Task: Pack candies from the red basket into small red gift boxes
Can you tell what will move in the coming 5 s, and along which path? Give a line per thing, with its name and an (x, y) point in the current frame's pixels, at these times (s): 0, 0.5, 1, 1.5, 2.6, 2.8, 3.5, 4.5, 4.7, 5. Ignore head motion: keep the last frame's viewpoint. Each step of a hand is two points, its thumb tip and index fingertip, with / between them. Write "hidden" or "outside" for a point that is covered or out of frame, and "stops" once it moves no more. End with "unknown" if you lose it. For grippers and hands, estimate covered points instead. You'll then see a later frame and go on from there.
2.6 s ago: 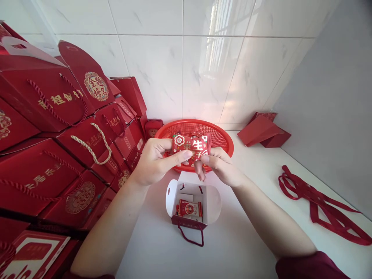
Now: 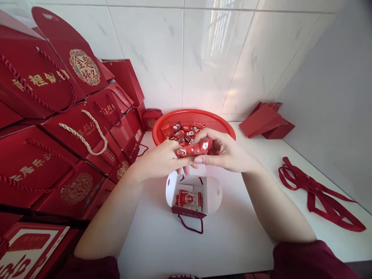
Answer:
red printed candy packet: (194, 149) (211, 150) (207, 173) (189, 198) hidden hidden hidden hidden hidden hidden
small red gift box with red cord handles: (191, 197) (191, 197) (190, 195) (192, 195) (187, 188) (188, 188) (189, 190) (193, 208) (184, 177) (167, 91)
left hand: (200, 165)/(192, 169) (184, 175)/(179, 174) (188, 170)/(189, 172) (190, 166)/(187, 167) (177, 166)/(175, 169) (177, 165)/(175, 166) (183, 187)/(178, 180) (193, 221)/(193, 194) (177, 190)/(176, 154) (174, 100)/(156, 71)
right hand: (195, 160)/(195, 147) (210, 160)/(210, 153) (211, 171)/(207, 171) (209, 160)/(206, 162) (189, 166)/(187, 167) (192, 165)/(189, 166) (209, 172)/(211, 182) (211, 167)/(213, 170) (222, 157)/(223, 162) (228, 148)/(232, 155)

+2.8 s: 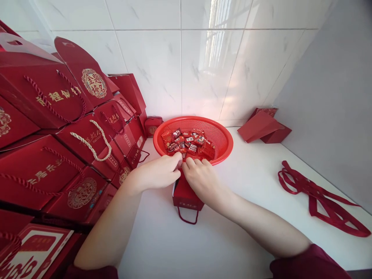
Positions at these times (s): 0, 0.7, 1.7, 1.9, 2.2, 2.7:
small red gift box with red cord handles: (188, 192) (189, 194) (192, 211) (182, 180) (168, 101) (159, 106)
left hand: (177, 170)/(175, 171) (183, 191)/(178, 184) (192, 224)/(192, 197) (176, 192)/(176, 159) (173, 109)/(158, 84) (161, 110)/(163, 96)
right hand: (192, 170)/(189, 171) (208, 176)/(210, 185) (208, 171)/(211, 174) (218, 161)/(221, 166) (224, 152)/(229, 159) (228, 146)/(231, 152)

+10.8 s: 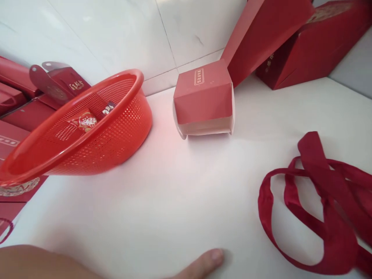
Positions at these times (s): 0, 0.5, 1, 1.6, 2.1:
small red gift box with gold cord handles: hidden hidden (300, 255) (206, 159) (219, 156)
dark red satin ribbon: (323, 201) (323, 201) (323, 201) outside (346, 218)

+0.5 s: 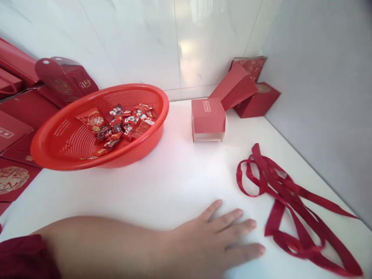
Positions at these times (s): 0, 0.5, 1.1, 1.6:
small red gift box with gold cord handles: hidden (253, 211) (197, 159) (207, 157)
dark red satin ribbon: (288, 201) (288, 201) (264, 202) (270, 184)
left hand: outside/(263, 248) (184, 237)/(213, 206) (102, 231)/(124, 178) (114, 205)/(139, 202)

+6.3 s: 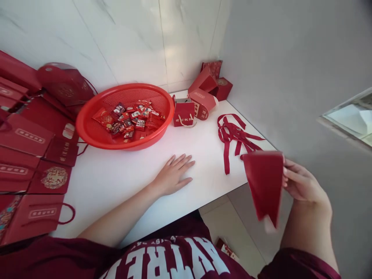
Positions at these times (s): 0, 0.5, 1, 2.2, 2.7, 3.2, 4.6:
small red gift box with gold cord handles: (184, 112) (184, 112) (184, 112) (181, 117) (142, 80) (89, 135) (126, 184)
red box with gold floral pattern: (264, 186) (221, 120) stops
left hand: (191, 180)/(195, 163) (176, 170)/(180, 160) (174, 172)/(179, 160) (172, 166)/(177, 161) (99, 149)/(45, 101) (80, 156)/outside (87, 164)/(97, 165)
right hand: (277, 167)/(276, 166) (200, 161)/(198, 163) (190, 194)/(178, 178) (177, 113)/(173, 101) (127, 90)/(111, 94) (65, 175)/(78, 162) (132, 169)/(143, 170)

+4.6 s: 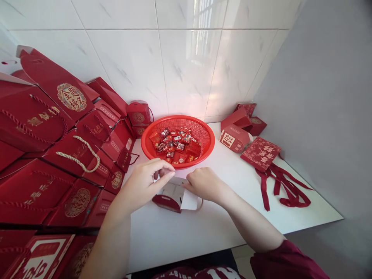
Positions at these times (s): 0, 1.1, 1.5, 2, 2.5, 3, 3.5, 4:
small red gift box with gold cord handles: (174, 195) (174, 187) (173, 188) (179, 199) (176, 194) (176, 188) (177, 185) (181, 185)
left hand: (172, 173)/(174, 175) (166, 178)/(159, 181) (166, 178)/(166, 172) (168, 186)/(166, 176) (165, 180)/(168, 181) (166, 178)/(170, 173) (180, 201)/(171, 169) (181, 201)/(172, 169)
right hand: (184, 183)/(193, 186) (186, 185)/(176, 185) (183, 185)/(172, 182) (182, 186)/(175, 179) (177, 191)/(175, 187) (178, 200)/(180, 202) (177, 199)/(178, 200) (179, 148)/(175, 151)

